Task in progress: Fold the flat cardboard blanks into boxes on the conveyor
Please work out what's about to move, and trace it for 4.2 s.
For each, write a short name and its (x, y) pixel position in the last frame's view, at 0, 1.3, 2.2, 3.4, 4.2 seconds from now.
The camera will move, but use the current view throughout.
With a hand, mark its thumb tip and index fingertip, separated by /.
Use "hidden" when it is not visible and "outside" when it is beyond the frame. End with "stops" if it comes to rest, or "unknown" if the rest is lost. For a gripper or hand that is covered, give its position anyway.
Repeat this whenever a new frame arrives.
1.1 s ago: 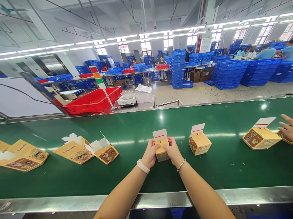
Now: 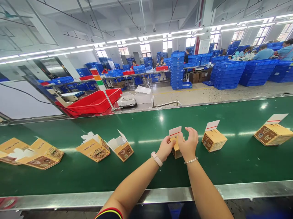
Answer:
tan printed cardboard box: (177, 147) (260, 138) stops
tan printed cardboard box: (123, 150) (154, 148) (164, 149) (234, 141) (234, 141)
tan printed cardboard box: (95, 149) (95, 149) (95, 149) (148, 147) (155, 139)
left hand: (176, 141)/(176, 137) (152, 145)/(151, 151) (165, 141)/(164, 139) (151, 148)/(140, 140) (159, 143)/(154, 142)
right hand: (181, 134)/(183, 130) (156, 147)/(157, 150) (163, 143)/(165, 139) (149, 158)/(153, 139) (156, 147)/(156, 141)

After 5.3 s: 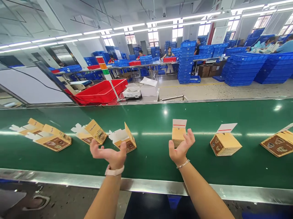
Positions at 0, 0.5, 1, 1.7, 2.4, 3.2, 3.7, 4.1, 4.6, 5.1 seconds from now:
tan printed cardboard box: (125, 140) (150, 143) (158, 141) (170, 143) (177, 138) (243, 144) stops
tan printed cardboard box: (92, 133) (92, 133) (92, 133) (92, 133) (92, 133) (149, 143) (159, 145) (167, 147) (242, 150) (242, 150)
tan printed cardboard box: (54, 139) (54, 139) (54, 139) (54, 139) (54, 139) (54, 139) (54, 139) (54, 139) (54, 139) (142, 144)
left hand: (126, 142)/(100, 139) (151, 150)/(143, 138) (155, 139)/(151, 138) (161, 135)/(160, 133) (98, 141)/(92, 142) (160, 155)/(150, 138) (159, 139)/(156, 138) (168, 139)/(165, 134) (113, 141)/(91, 139) (152, 150)/(141, 137)
right hand: (171, 141)/(183, 134) (150, 155)/(151, 139) (161, 139)/(162, 144) (176, 132)/(180, 129) (166, 144)/(172, 136) (153, 154)/(150, 145) (165, 140)/(169, 136) (169, 141)/(171, 133) (165, 152)/(172, 148) (151, 156)/(151, 139)

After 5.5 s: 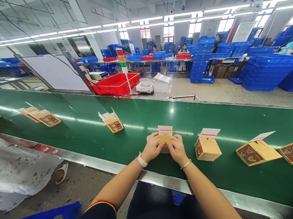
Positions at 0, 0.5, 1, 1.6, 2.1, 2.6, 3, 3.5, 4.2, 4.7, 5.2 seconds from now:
tan printed cardboard box: (165, 141) (174, 145) (210, 151) stops
tan printed cardboard box: (114, 122) (114, 122) (114, 122) (144, 122) (160, 128) (166, 141) (173, 145) (179, 145) (200, 148) stops
left hand: (164, 143)/(165, 142) (172, 140)/(168, 133) (131, 126)/(108, 121) (144, 127)/(136, 111) (161, 133)/(151, 118) (166, 142)/(167, 139) (173, 141)/(167, 134) (180, 140)/(176, 133) (170, 149)/(168, 152) (164, 153)/(163, 153) (164, 155)/(163, 154)
right hand: (167, 142)/(165, 145) (176, 140)/(179, 135) (177, 152)/(186, 148) (167, 158)/(165, 156) (165, 146)/(170, 133) (167, 142)/(166, 142) (175, 140)/(179, 137) (184, 135)/(186, 134) (157, 165)/(158, 151) (153, 165)/(154, 154) (153, 163)/(153, 155)

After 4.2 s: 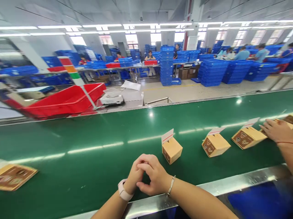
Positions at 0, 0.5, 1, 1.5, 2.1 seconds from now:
left hand: (150, 161)/(149, 163) (143, 168)/(144, 166) (144, 169)/(143, 167) (143, 168)/(143, 164) (143, 168)/(142, 163)
right hand: (137, 185)/(135, 169) (134, 186)/(132, 173) stops

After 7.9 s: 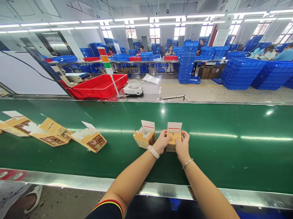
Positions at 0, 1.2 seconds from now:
tan printed cardboard box: (174, 141) (196, 142)
tan printed cardboard box: (145, 137) (167, 139)
left hand: (172, 139)/(169, 132) (167, 139)/(165, 143)

